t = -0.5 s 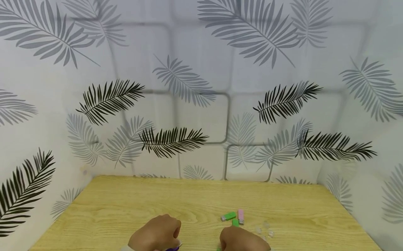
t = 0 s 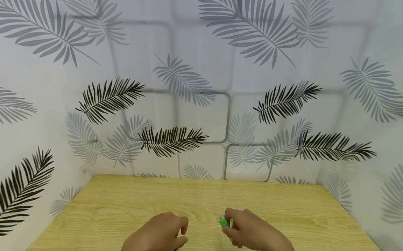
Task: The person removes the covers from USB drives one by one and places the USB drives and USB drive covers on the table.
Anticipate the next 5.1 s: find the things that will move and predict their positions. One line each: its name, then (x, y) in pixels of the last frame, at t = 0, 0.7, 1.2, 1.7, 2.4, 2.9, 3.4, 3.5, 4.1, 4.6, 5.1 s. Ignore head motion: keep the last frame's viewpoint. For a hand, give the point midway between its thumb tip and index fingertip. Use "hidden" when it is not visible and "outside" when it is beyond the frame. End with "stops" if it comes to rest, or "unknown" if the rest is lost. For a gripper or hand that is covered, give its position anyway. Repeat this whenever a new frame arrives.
green USB drive: (224, 223) (213, 228) (203, 232) (204, 234) (204, 237) (205, 238) (198, 233) (181, 219) (187, 230) (193, 238) (185, 246)
clear USB cover: hidden hidden (212, 234) hidden hidden hidden hidden (238, 216) (248, 208) (256, 206) (259, 214)
left hand: (187, 229) (203, 220) (207, 227) (206, 229) (207, 233) (206, 234) (198, 226) (188, 219) (191, 226) (195, 232) (188, 240)
right hand: (222, 222) (216, 227) (208, 230) (213, 231) (212, 233) (214, 235) unknown

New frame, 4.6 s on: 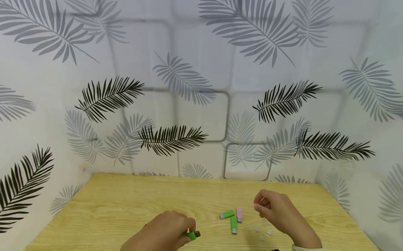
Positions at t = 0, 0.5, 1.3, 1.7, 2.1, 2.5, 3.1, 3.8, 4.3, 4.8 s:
green USB drive: (192, 236) (184, 244) hidden hidden hidden hidden hidden hidden hidden hidden
green USB drive: (234, 224) (234, 224) (234, 224) (234, 224) (234, 224) (233, 223) (232, 225) (223, 217) (212, 223) (204, 232)
clear USB cover: (255, 205) (258, 212) (256, 220) (255, 221) hidden hidden hidden hidden hidden hidden
clear USB cover: (234, 231) (234, 231) (234, 231) (234, 231) (234, 231) (233, 231) hidden hidden hidden (213, 231)
left hand: (194, 231) (187, 238) (188, 244) (190, 243) (189, 244) (189, 240) (191, 240) (201, 228) (197, 217) (206, 226)
right hand: (250, 200) (254, 207) (254, 213) (253, 214) (249, 212) (236, 219) (233, 225) (226, 214) (218, 218) (210, 224)

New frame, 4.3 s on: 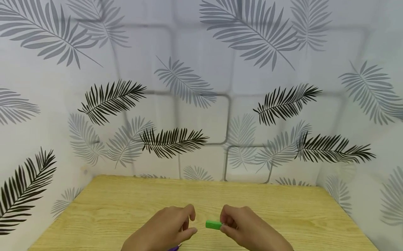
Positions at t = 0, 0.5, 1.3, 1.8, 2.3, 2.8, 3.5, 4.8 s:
green USB drive: (213, 225) (205, 234) (203, 234) (205, 237) (206, 239) (198, 230) (182, 218) (183, 225)
clear USB cover: hidden (214, 233) (213, 233) (216, 232) (220, 232) (224, 231) (242, 209) (264, 219)
left hand: (198, 219) (207, 228) (206, 232) (208, 236) (210, 236) (198, 227) (187, 215) (188, 220)
right hand: (219, 220) (211, 226) (212, 230) (216, 235) (219, 234) (228, 227) (238, 205) (261, 212)

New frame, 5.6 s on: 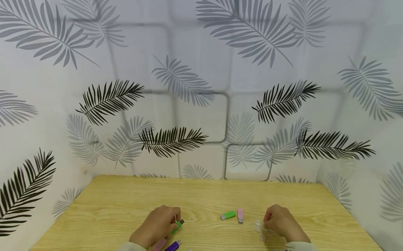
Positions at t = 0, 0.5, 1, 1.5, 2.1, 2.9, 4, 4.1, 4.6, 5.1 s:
pink USB drive: (241, 215) (241, 215) (241, 215) (239, 214) (241, 217) (236, 216) (207, 238) (206, 238) (201, 239) (200, 240)
clear USB cover: (241, 221) (241, 221) (241, 221) hidden hidden hidden (218, 237) (217, 237) (213, 238) hidden
left hand: (183, 218) (182, 219) (180, 219) (178, 218) (179, 218) (185, 215) (206, 230) (207, 231) (211, 234) (208, 234)
right hand: (262, 217) (262, 220) (246, 213) (239, 214) (241, 213) (239, 214) (217, 231) (216, 231) (212, 231) (210, 233)

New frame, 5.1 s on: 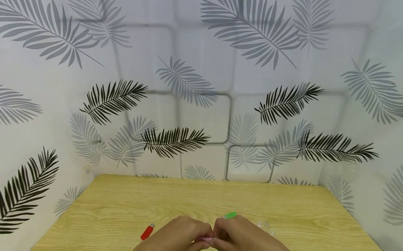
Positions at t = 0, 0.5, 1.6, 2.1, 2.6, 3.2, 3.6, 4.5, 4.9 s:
pink USB drive: (205, 240) (206, 238) (208, 238) (190, 225) (188, 232) (190, 220) (195, 214) (192, 222) (193, 228)
clear USB cover: hidden hidden hidden (238, 216) (243, 211) (250, 208) (265, 210) (275, 236) (272, 239)
left hand: (211, 235) (212, 234) (214, 233) (195, 224) (193, 226) (196, 216) (199, 210) (198, 214) (196, 219)
right hand: (212, 233) (214, 234) (219, 233) (238, 216) (242, 206) (245, 202) (259, 205) (273, 228) (272, 230)

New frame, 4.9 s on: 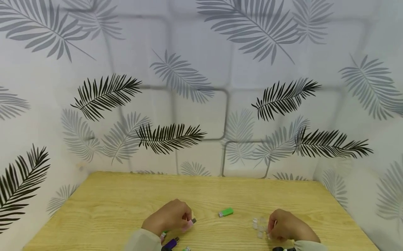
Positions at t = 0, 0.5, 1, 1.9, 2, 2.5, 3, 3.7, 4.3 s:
green USB drive: (226, 213) (226, 213) (226, 213) (226, 213) (226, 213) (225, 216) (227, 223) (227, 229) (221, 220)
left hand: (193, 216) (190, 219) (192, 219) (191, 218) (191, 217) (193, 217) (194, 215) (196, 213) (202, 212)
right hand: (267, 226) (266, 227) (266, 227) (229, 209) (227, 209) (225, 214) (226, 218) (226, 223) (220, 215)

